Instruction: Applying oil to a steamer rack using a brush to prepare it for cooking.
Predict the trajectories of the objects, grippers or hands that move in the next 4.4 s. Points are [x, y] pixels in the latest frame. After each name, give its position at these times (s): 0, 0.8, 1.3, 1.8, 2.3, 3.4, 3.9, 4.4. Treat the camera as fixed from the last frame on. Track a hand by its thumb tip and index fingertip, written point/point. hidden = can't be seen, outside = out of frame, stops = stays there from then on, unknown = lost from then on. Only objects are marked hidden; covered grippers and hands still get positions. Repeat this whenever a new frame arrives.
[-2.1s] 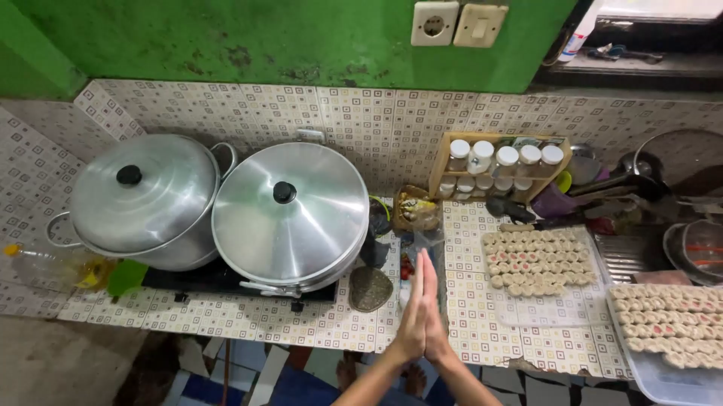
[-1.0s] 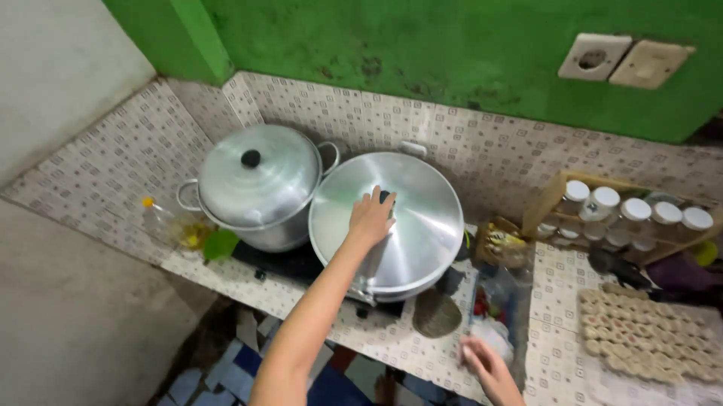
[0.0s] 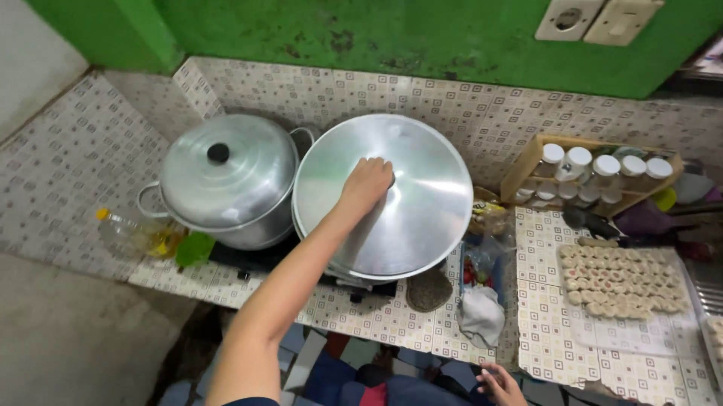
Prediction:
large aluminium steamer lid with black knob: [383, 195] [215, 143] [204, 168] [224, 175] [225, 176] [243, 182] stops
left hand: [374, 178]/[382, 180] [203, 154]/[204, 128] [194, 156]/[199, 140] [199, 163]/[220, 148] [213, 164]/[217, 143] unknown
right hand: [484, 367]/[479, 365] [488, 386]/[488, 387] unknown

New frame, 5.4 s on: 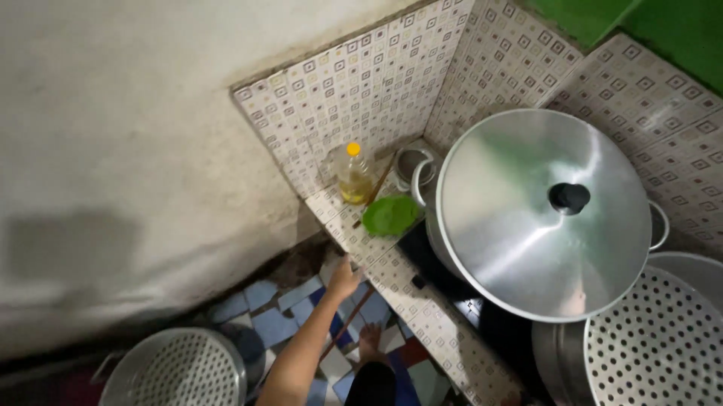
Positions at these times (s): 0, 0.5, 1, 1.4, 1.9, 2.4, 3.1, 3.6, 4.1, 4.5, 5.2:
green leaf-shaped bowl: [390, 215] [386, 218] [358, 235] [365, 249] [364, 245] [364, 248] [361, 242] [362, 246] [380, 281] [428, 344] outside
long wooden-handled brush: [377, 186] [377, 186] [377, 186] [377, 186] [377, 186] [372, 196] [389, 196] [397, 232] [458, 328] outside outside
left hand: [365, 264]/[351, 254] [375, 227]/[364, 230] [348, 256]/[344, 251] [344, 266]/[342, 264] [345, 255]/[352, 263] [354, 262]/[342, 265] [338, 247]/[336, 246] [333, 248]/[339, 252] [346, 280]/[350, 278] [378, 334]/[388, 325] [416, 395]/[423, 382]

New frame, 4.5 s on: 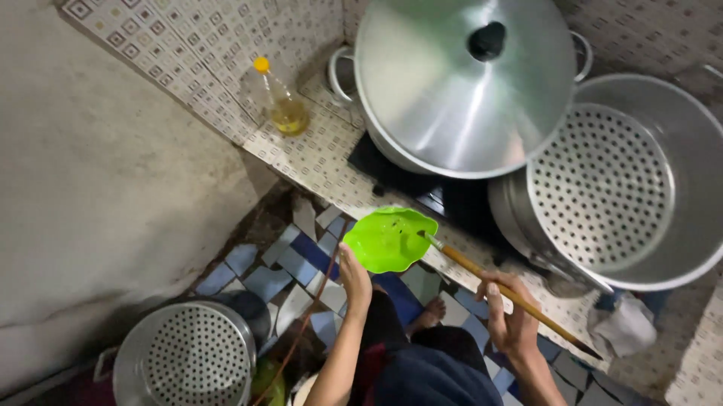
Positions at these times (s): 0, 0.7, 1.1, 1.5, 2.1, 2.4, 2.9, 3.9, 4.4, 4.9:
green leaf-shaped bowl: [389, 239] [437, 273] [439, 269] [433, 259] [415, 234] [408, 230] [397, 229] [315, 229] [332, 216] [401, 236]
long wooden-handled brush: [508, 293] [555, 346] [546, 341] [497, 319] [466, 284] [449, 273] [434, 257] [344, 160] [396, 224] [492, 300]
left hand: [342, 247]/[352, 238] [387, 285]/[394, 274] [390, 282]/[400, 269] [385, 272]/[393, 267] [368, 244]/[370, 238] [362, 240]/[363, 234] [351, 240]/[351, 235] [273, 243]/[286, 239] [289, 223]/[303, 218] [365, 226]/[369, 224]
right hand: [490, 283]/[479, 274] [542, 339]/[533, 327] [531, 334]/[526, 324] [490, 320]/[482, 310] [461, 289]/[454, 280] [449, 279]/[436, 272] [447, 258]/[434, 253] [338, 164]/[330, 148] [395, 228]/[386, 224] [492, 297]/[479, 293]

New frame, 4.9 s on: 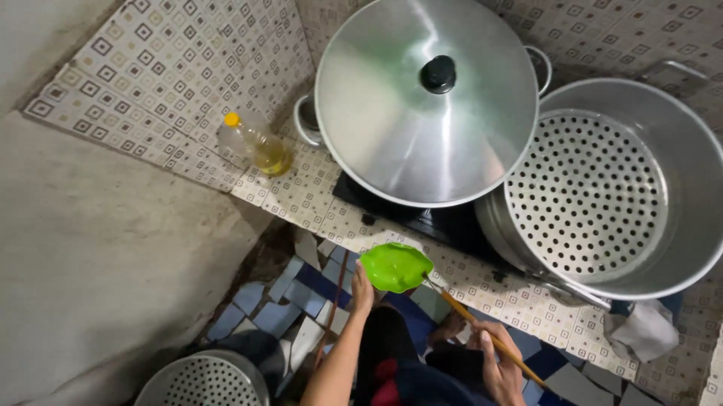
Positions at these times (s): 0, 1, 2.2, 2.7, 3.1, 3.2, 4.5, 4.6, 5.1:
green leaf-shaped bowl: [395, 267] [414, 260] stops
long wooden-handled brush: [486, 336] [512, 336] outside outside [694, 404] [676, 403] [449, 275] stops
clear plastic oil bottle: [255, 143] [255, 143] hidden hidden hidden hidden [426, 336] [433, 337] [431, 318]
yellow bottle cap: [232, 120] [232, 120] hidden hidden hidden hidden [451, 388] [461, 385] [422, 301]
left hand: [357, 263]/[363, 258] [356, 240]/[353, 237] unknown
right hand: [486, 333]/[473, 328] [506, 334]/[495, 328] outside outside/[718, 397] [695, 403]/outside [673, 399]/[661, 402] [420, 368]/[426, 319] [432, 374]/[427, 327] [425, 354]/[453, 316]

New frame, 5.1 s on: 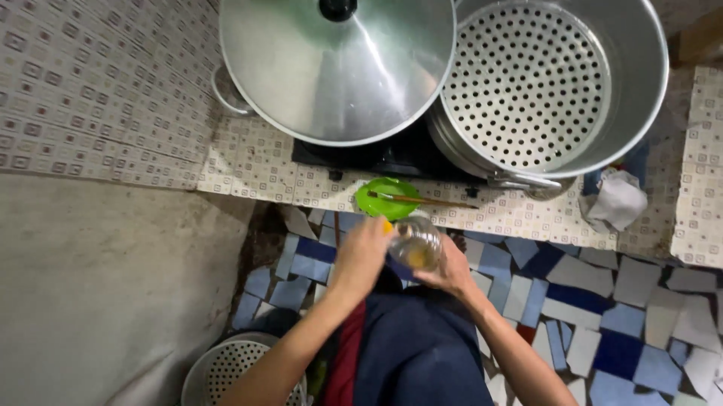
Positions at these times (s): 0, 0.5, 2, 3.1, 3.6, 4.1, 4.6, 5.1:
clear plastic oil bottle: [415, 245] [439, 252] [439, 250] [439, 251] [429, 247] [410, 244] [316, 245] [212, 164]
yellow bottle cap: [386, 227] [329, 240] [337, 252] [355, 240] [384, 209] [365, 204] [274, 209] [188, 156]
left hand: [401, 237]/[388, 222] [344, 245]/[332, 235] [351, 260]/[344, 248] [365, 242]/[360, 238] [394, 209]/[390, 206] [377, 213]/[374, 201] [257, 210]/[254, 184] [80, 255]/[124, 204]
right hand: [412, 276]/[429, 236] [428, 267]/[445, 228] [423, 263]/[442, 237] [423, 263]/[440, 236] [417, 269]/[433, 224] [404, 267]/[410, 220] [316, 267]/[309, 225] [210, 182]/[216, 145]

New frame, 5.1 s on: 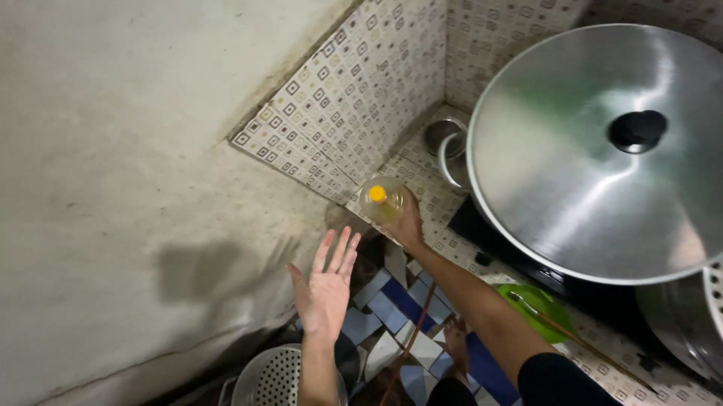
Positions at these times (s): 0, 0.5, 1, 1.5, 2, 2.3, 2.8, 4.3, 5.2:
green leaf-shaped bowl: [534, 311] [534, 311] [534, 311] [524, 312] [538, 338] [556, 384] outside outside outside
long wooden-handled brush: [578, 342] [578, 342] [578, 342] [578, 342] [578, 365] outside outside outside outside
left hand: [287, 264]/[333, 232] [341, 277]/[351, 261] [486, 295]/[476, 288] [489, 307]/[486, 304] [494, 320]/[488, 312] [491, 344]/[476, 330] [598, 404]/[572, 370] outside outside
right hand: [375, 217]/[396, 188] [400, 241]/[423, 217] [555, 353]/[564, 349] [551, 333]/[551, 328] [551, 367]/[554, 358] outside/[591, 404] outside outside outside

